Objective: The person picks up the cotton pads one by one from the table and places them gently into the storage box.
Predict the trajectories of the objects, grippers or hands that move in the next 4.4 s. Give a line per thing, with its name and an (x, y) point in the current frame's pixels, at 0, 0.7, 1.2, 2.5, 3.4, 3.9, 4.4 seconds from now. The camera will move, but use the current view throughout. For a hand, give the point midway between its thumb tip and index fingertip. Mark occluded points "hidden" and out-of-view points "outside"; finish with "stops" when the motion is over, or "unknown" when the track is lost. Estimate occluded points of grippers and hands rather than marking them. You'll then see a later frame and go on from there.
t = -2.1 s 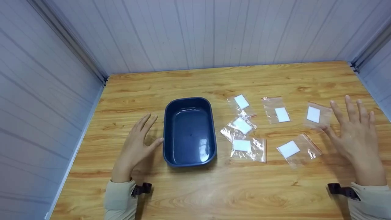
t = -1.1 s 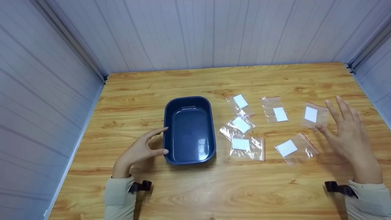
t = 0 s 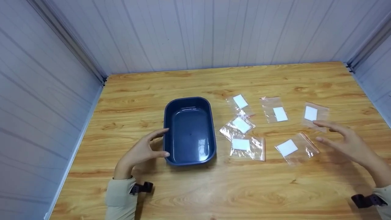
right hand: (313, 130) (307, 144) (305, 149) (307, 149) (310, 146) (312, 141) (308, 137)

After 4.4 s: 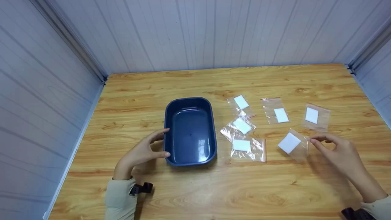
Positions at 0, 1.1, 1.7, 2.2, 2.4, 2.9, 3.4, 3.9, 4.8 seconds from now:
cotton pad in clear zip bag: (295, 145) (261, 139) (244, 137) (230, 137) (224, 137) (207, 136) (194, 142) (190, 144) (193, 143)
right hand: (309, 139) (275, 131) (256, 130) (241, 129) (235, 129) (217, 127) (201, 132) (196, 135) (204, 133)

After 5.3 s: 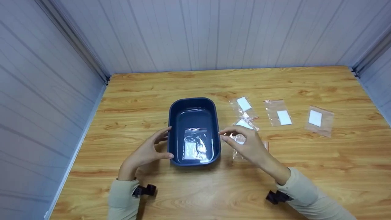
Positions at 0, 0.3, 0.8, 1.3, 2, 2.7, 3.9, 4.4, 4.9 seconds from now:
cotton pad in clear zip bag: (240, 153) (240, 153) (240, 153) (240, 153) (240, 153) (251, 152) stops
right hand: (219, 134) (230, 135) (245, 136) (255, 141) (263, 149) (263, 157) (259, 159) (257, 160) (258, 155)

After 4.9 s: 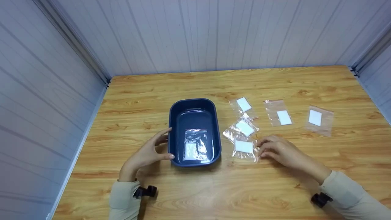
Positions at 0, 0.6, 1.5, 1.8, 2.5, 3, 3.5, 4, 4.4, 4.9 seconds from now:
cotton pad in clear zip bag: (248, 149) (249, 142) (250, 133) (247, 128) (238, 122) (226, 121) (212, 121) (199, 123) (195, 124) (191, 125)
right hand: (259, 155) (261, 144) (263, 127) (262, 123) (253, 116) (241, 114) (227, 115) (212, 117) (206, 118) (203, 118)

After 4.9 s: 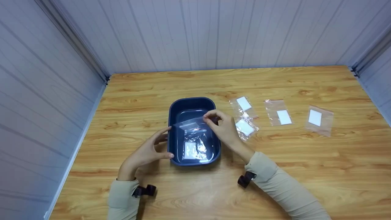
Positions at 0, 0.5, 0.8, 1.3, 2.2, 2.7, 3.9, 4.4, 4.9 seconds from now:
cotton pad in clear zip bag: (191, 124) (191, 124) (191, 124) (197, 135) stops
cotton pad in clear zip bag: (243, 130) (243, 130) (243, 130) (243, 130) (243, 130) (243, 130) (236, 133) stops
right hand: (203, 117) (200, 116) (200, 116) (204, 120) (225, 121) (234, 122) (234, 134) (232, 137) (232, 139)

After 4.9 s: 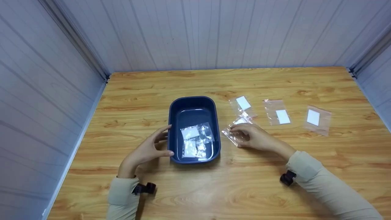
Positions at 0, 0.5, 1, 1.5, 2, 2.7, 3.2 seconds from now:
right hand: (231, 138) (231, 137) (231, 136) (230, 135) (230, 135) (232, 133) (236, 127)

